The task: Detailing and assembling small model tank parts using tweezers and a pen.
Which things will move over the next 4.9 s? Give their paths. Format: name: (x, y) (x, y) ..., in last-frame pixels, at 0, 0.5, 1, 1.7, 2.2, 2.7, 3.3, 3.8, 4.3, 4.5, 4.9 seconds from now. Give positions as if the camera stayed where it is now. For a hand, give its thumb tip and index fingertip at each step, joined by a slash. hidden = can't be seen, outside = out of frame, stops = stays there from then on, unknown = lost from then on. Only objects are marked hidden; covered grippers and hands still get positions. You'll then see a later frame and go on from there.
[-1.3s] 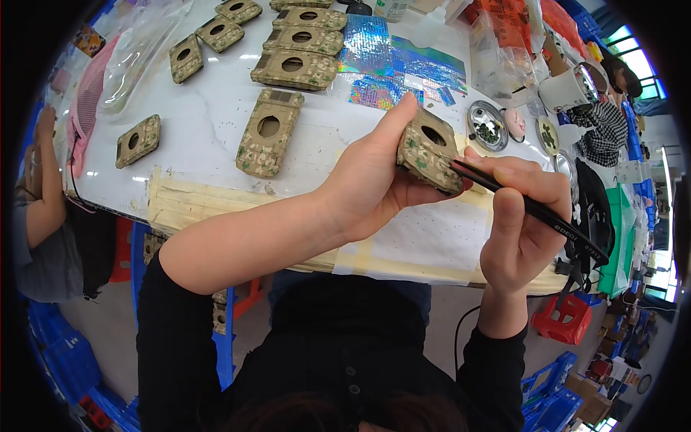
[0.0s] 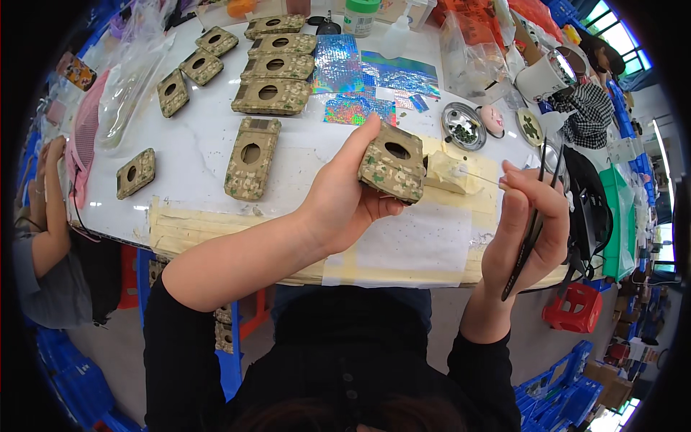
camouflage model tank hull: (393, 163) (395, 166) (396, 167) (397, 167) (387, 157) (378, 154) stops
black tweezers: (533, 225) (497, 201) (493, 201) (525, 202) (511, 211) (499, 216) (489, 206) stops
thin applicator stick: (482, 178) (444, 174) (441, 175) (483, 171) (469, 174) stops
right hand: (495, 182)/(507, 175) (464, 170)/(468, 167) (459, 171)/(462, 171) (505, 167)/(507, 173) (504, 186)/(511, 159) (479, 216)/(478, 210) (471, 206)/(471, 205) (473, 204)/(473, 204) stops

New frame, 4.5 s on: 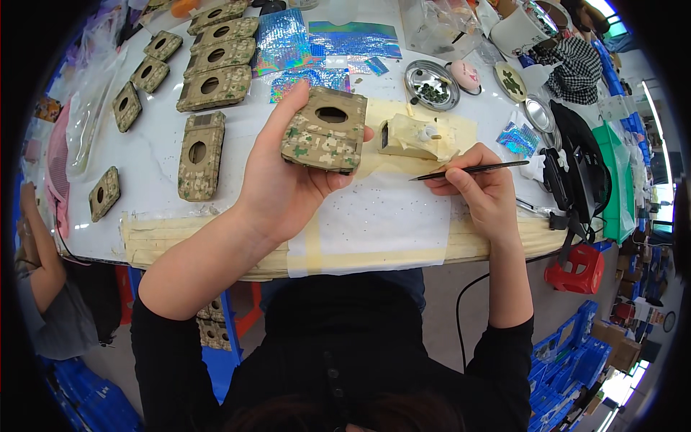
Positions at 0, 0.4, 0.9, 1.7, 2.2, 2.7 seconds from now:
black tweezers: (469, 170) (469, 170) (469, 170) (469, 169) (470, 169) (503, 161)

